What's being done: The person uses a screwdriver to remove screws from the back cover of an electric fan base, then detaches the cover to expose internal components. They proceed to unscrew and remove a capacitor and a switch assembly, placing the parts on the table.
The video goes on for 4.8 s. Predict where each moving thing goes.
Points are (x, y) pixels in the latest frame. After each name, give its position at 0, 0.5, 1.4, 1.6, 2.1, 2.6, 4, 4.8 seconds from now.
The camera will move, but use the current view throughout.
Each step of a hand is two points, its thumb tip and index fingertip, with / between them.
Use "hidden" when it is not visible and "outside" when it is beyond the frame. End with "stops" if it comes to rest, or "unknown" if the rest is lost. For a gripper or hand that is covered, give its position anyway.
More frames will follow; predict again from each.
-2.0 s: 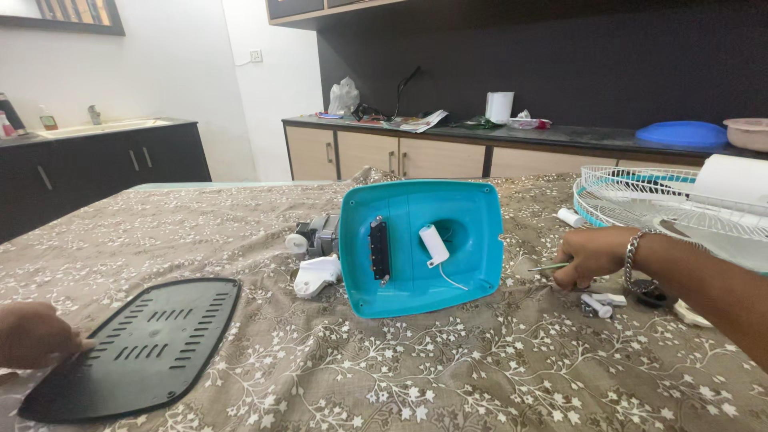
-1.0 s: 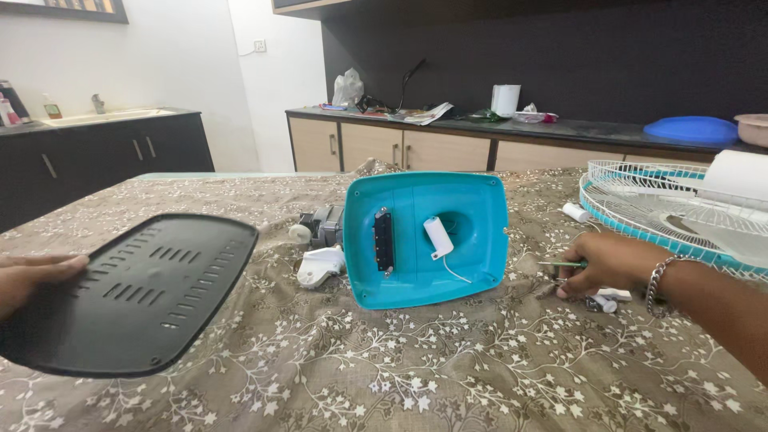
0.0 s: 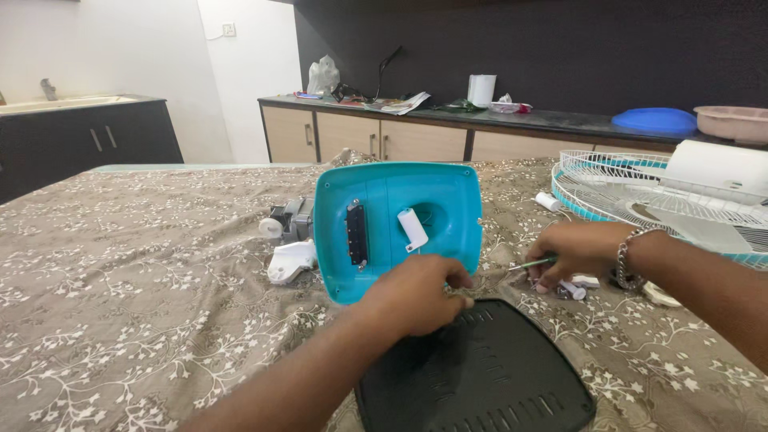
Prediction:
black slotted cover plate: (480, 374) (490, 371) (494, 372) (493, 372) (491, 374) (494, 376) (463, 361) (441, 360)
green-handled screwdriver: (540, 263) (531, 265) (508, 275) (507, 280) (552, 257) (536, 271) (546, 298) (526, 304)
left hand: (466, 306)/(464, 286) (495, 323)/(488, 314) (493, 324)/(487, 317) (496, 323)/(490, 314) (501, 326)/(482, 308) (500, 324)/(513, 303) (365, 344)/(339, 367) (350, 355)/(329, 353)
right hand: (538, 291)/(540, 288) (544, 289)/(545, 286) (527, 291)/(534, 291) (504, 307)/(511, 304) (533, 291)/(538, 285) (522, 295)/(519, 286) (523, 319)/(543, 319) (508, 323)/(532, 337)

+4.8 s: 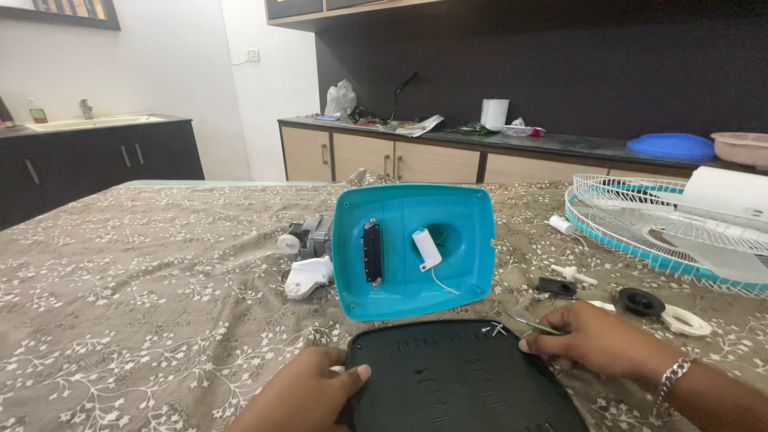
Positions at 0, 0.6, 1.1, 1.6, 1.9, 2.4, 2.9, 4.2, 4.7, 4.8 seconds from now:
black slotted cover plate: (456, 382) (263, 385) (90, 381) (95, 361) stops
green-handled screwdriver: (542, 328) (494, 324) (495, 315) (549, 258) (516, 266) (536, 234) (452, 176) (406, 257) stops
left hand: (366, 372)/(344, 370) (155, 387)/(142, 392) (16, 375)/outside (91, 314)/(26, 320) (297, 229)/(285, 234) (352, 225)/(335, 199) (387, 242)/(372, 226) (381, 240)/(373, 225) stops
right hand: (524, 346)/(549, 362) (477, 333)/(505, 356) (474, 332)/(493, 345) (533, 259)/(537, 287) (484, 273)/(505, 275) (524, 235)/(524, 253) (447, 201)/(439, 155) (388, 254)/(392, 241) stops

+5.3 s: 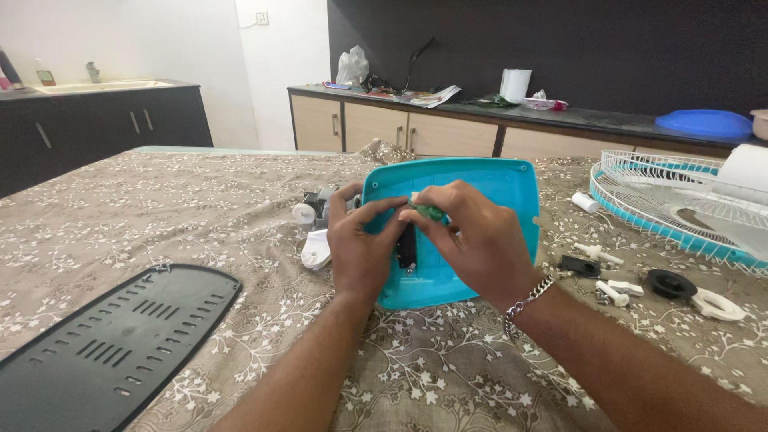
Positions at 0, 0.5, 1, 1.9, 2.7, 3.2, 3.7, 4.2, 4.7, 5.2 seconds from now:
green-handled screwdriver: (430, 212) (410, 205) hidden hidden (413, 209) (412, 211) (411, 213) (410, 215) (432, 178) (446, 203)
right hand: (408, 220)/(423, 191) (405, 223)/(403, 186) (411, 231)/(388, 212) (418, 227)/(404, 202) (413, 241)/(399, 223) (410, 231)/(400, 217) (424, 237)/(403, 225) (406, 249)/(399, 231) (423, 194)/(422, 160) (433, 208)/(427, 194)

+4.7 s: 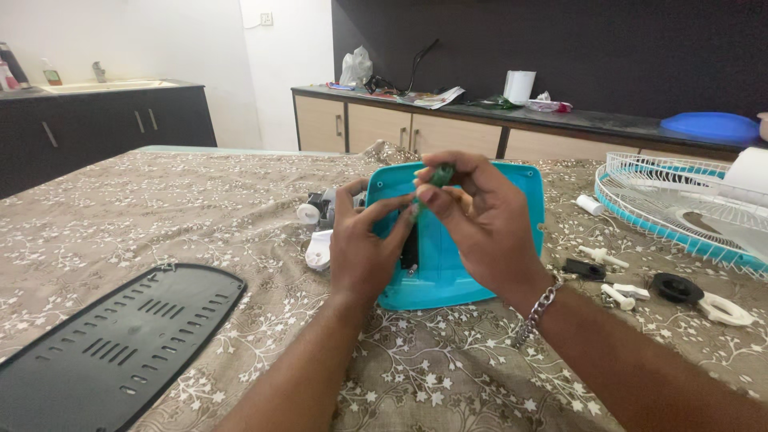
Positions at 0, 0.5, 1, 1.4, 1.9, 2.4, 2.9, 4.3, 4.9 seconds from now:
green-handled screwdriver: (437, 180) (450, 205) (452, 250) (453, 259) (492, 249) (466, 272) (468, 273) (436, 302) (440, 297)
teal plastic fan base: (454, 233) (455, 232) (455, 232) (455, 232) (455, 232) (455, 232) (455, 232) (451, 210) (461, 214)
left hand: (414, 213)/(406, 196) (412, 202)/(402, 191) (236, 249)/(227, 248) (239, 287)/(231, 288) (343, 240)/(313, 220) (291, 269)/(269, 255) (246, 292)/(242, 285) (415, 226)/(409, 225) (423, 235)/(411, 229)
right hand: (427, 196)/(427, 163) (437, 210)/(431, 196) (433, 257)/(428, 245) (435, 267)/(432, 248) (513, 207)/(486, 232) (470, 247)/(459, 267) (467, 250)/(458, 272) (441, 272)/(417, 282) (445, 274)/(410, 275)

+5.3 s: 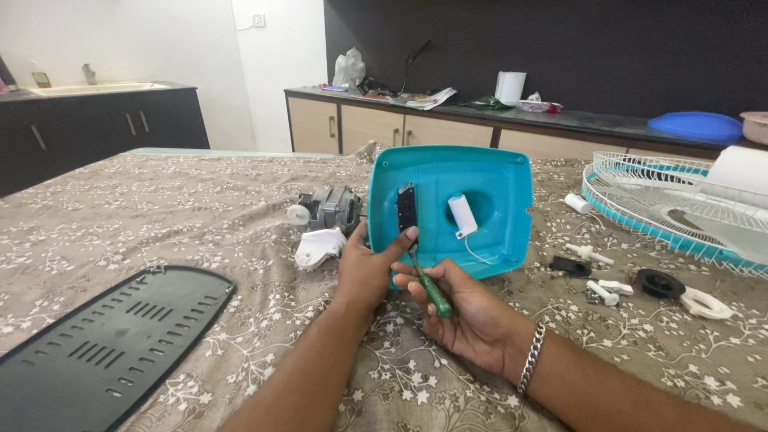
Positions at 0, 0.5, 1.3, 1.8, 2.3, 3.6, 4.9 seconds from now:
green-handled screwdriver: (432, 290) (433, 290) (451, 293) (453, 292) (470, 291) (426, 299) (428, 306)
right hand: (431, 268)/(401, 268) (432, 269)/(403, 267) (432, 264)/(420, 269) (436, 264)/(426, 276) (446, 264)/(424, 277) (427, 258)/(413, 276) (420, 271)/(406, 282)

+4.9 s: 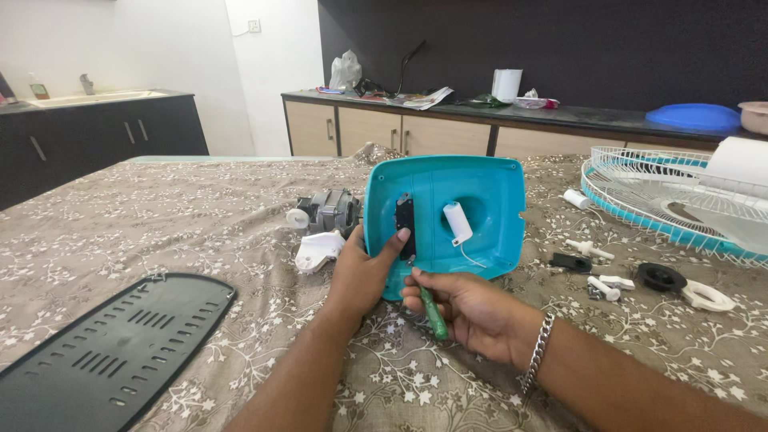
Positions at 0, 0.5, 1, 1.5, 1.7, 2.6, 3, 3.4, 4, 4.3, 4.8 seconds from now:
green-handled screwdriver: (430, 307) (429, 306) (426, 311) (429, 317) (423, 313) (435, 307) (435, 304) (430, 313) (435, 255) stops
right hand: (421, 272)/(407, 284) (414, 270)/(416, 280) (424, 273)/(416, 277) (412, 279)/(409, 286) (416, 278)/(406, 284) (422, 273)/(411, 279) (422, 272)/(413, 278) (409, 278)/(421, 280) (407, 270)/(431, 282) (410, 267)/(427, 276) (412, 274)/(426, 272)

